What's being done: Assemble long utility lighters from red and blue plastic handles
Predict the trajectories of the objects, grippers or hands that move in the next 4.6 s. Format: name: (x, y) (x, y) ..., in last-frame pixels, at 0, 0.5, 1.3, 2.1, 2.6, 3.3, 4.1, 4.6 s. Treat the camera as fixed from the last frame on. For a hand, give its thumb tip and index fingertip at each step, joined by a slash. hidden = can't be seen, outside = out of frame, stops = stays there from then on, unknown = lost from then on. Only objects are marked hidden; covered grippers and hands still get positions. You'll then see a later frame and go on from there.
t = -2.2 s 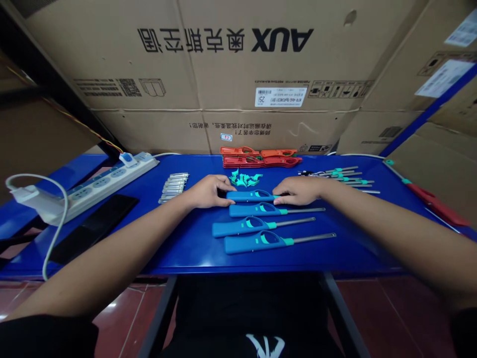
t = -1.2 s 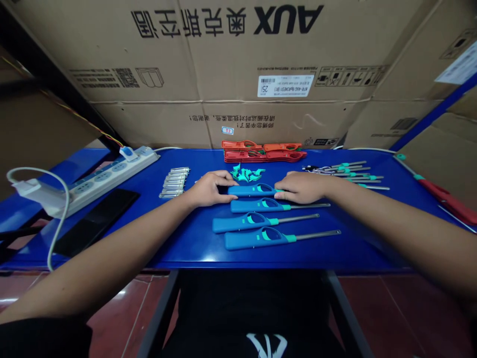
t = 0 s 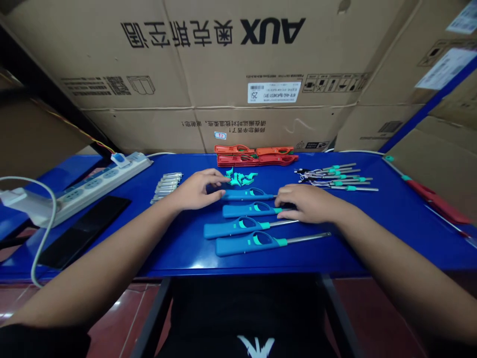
blue utility lighter: (248, 227) (248, 227) (248, 227) (249, 225) (248, 222) (259, 243) (258, 244) (248, 241)
blue utility lighter: (262, 243) (262, 243) (262, 243) (262, 243) (262, 243) (251, 267) (244, 263) (241, 256)
left hand: (229, 194)/(233, 184) (258, 215)/(253, 195) (249, 223)/(240, 203) (230, 239)/(226, 221) (233, 233)/(228, 218) (210, 261)/(219, 262) (190, 261)/(200, 269) (217, 246)/(214, 240)
right hand: (279, 216)/(278, 211) (280, 211)/(282, 207) (280, 222)/(288, 220) (268, 230)/(268, 227) (263, 236)/(270, 229) (273, 296)/(289, 284) (255, 288)/(278, 275) (281, 248)/(285, 243)

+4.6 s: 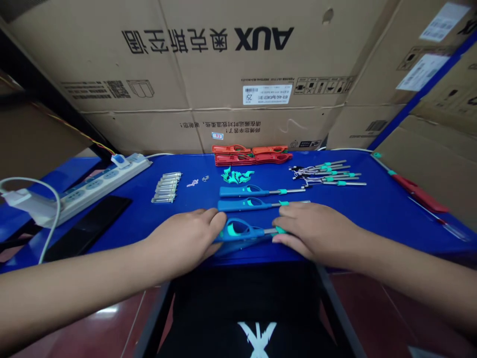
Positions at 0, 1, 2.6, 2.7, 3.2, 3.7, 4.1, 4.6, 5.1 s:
blue utility lighter: (246, 234) (247, 216) (247, 216) (247, 216) (247, 216) (247, 216) (247, 216) (247, 216) hidden
blue utility lighter: (240, 247) (254, 266) (244, 243) (243, 242) (243, 240) (245, 239) (244, 242) (242, 241) (250, 237)
left hand: (217, 238)/(214, 233) (237, 279)/(224, 269) unknown
right hand: (276, 238)/(280, 234) (271, 278)/(280, 272) (261, 250)/(253, 241) (262, 252)/(257, 242) (265, 249)/(251, 238) (264, 243)/(249, 231) (246, 251)/(240, 236) (239, 250)/(234, 241) (262, 223)/(249, 212)

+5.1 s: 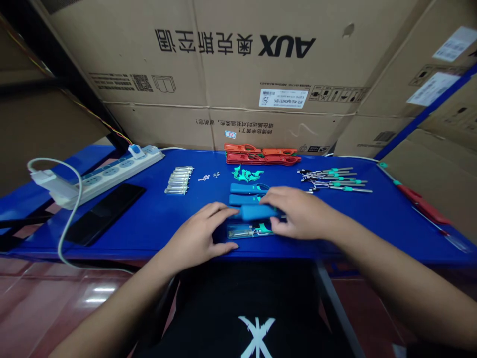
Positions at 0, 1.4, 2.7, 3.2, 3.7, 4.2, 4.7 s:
blue utility lighter: (250, 200) hidden hidden (258, 203) stops
blue utility lighter: hidden (246, 219) (262, 215) stops
blue handle shells: (262, 212) (243, 213) (246, 192) (240, 194) (240, 194) (240, 197) (237, 198)
left hand: (235, 240)/(238, 214) (222, 219)/(223, 213) (229, 205)/(230, 192) (230, 202)/(232, 195) (230, 201)/(232, 193) (230, 204)/(232, 195) (229, 205)/(232, 199)
right hand: (273, 218)/(260, 208) (246, 223)/(241, 214) (250, 202)/(248, 194) (246, 207)/(245, 197) (248, 205)/(247, 197) (246, 207)/(243, 197) (243, 208)/(239, 196)

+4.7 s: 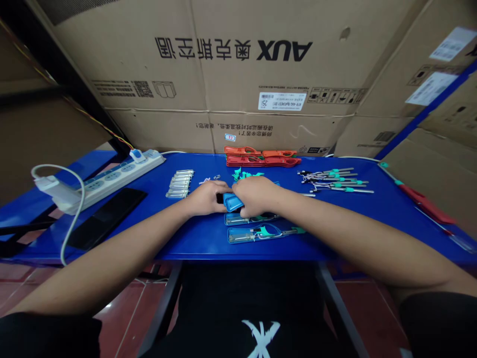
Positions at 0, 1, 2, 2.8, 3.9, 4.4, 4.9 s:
blue handle shells: (238, 201) (243, 182) (294, 160) (276, 171) (281, 177) (284, 178) (280, 181)
left hand: (231, 208)/(233, 202) (232, 195)/(231, 188) (256, 178)/(262, 174) (245, 160)/(248, 158) (242, 162)/(240, 158) (272, 177)/(272, 169) (266, 186)/(271, 176)
right hand: (245, 211)/(240, 200) (244, 194)/(245, 186) (289, 170)/(291, 167) (276, 179)/(275, 174) (284, 187)/(277, 171) (299, 185)/(296, 177) (310, 173)/(307, 169)

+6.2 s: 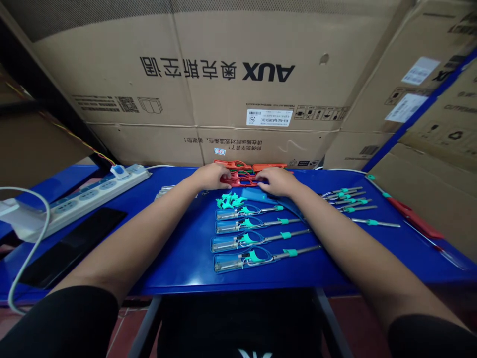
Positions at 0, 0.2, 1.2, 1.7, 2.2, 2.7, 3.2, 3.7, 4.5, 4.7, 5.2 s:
blue handle shells: (261, 197) (261, 197) (261, 197) (261, 197) (267, 197) (267, 196) (264, 196) (264, 195) (280, 187) (280, 177) (293, 181)
red handle shells: (241, 179) (238, 180) (233, 175) (238, 174) stops
left hand: (230, 188)/(229, 181) (228, 188)/(227, 184) (219, 177)/(219, 177) (236, 184)/(235, 182) (252, 200)/(254, 191) (251, 202)/(255, 188) (252, 201)/(256, 193) (252, 203)/(257, 192) (264, 190)/(272, 183) (277, 192)/(278, 171) (284, 193)/(281, 182)
right hand: (260, 185)/(256, 183) (255, 187)/(251, 184) (252, 176)/(252, 178) (285, 196)/(289, 194) (295, 177)/(291, 179) (290, 186)/(288, 183) (274, 203)/(269, 194) (275, 203)/(273, 194) (276, 199)/(275, 192) (286, 188)/(283, 181) (300, 191)/(293, 181)

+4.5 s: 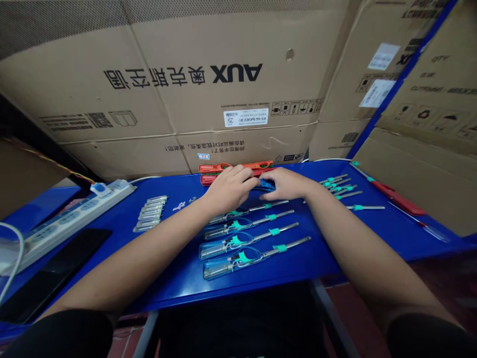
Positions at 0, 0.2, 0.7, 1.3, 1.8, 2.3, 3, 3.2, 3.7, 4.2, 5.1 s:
blue handle shells: (265, 185) (264, 175) (279, 177) (270, 184) (271, 186) (270, 184) (267, 184) (261, 185) (257, 183) (255, 180) (257, 178)
left hand: (248, 190)/(256, 182) (261, 190)/(261, 169) (271, 190)/(267, 179) (262, 195)/(258, 186) (263, 195)/(258, 187) (262, 193)/(255, 186) (257, 195)/(254, 184) (254, 194)/(252, 184) (237, 175)/(233, 167) (204, 199)/(204, 195) (217, 224)/(216, 222)
right hand: (262, 197)/(261, 190) (270, 185)/(268, 178) (286, 186)/(279, 177) (281, 194)/(274, 182) (286, 185)/(284, 176) (289, 181)/(283, 178) (278, 194)/(270, 178) (268, 193)/(264, 182) (265, 189)/(263, 181) (262, 186)/(261, 175) (237, 208)/(238, 207)

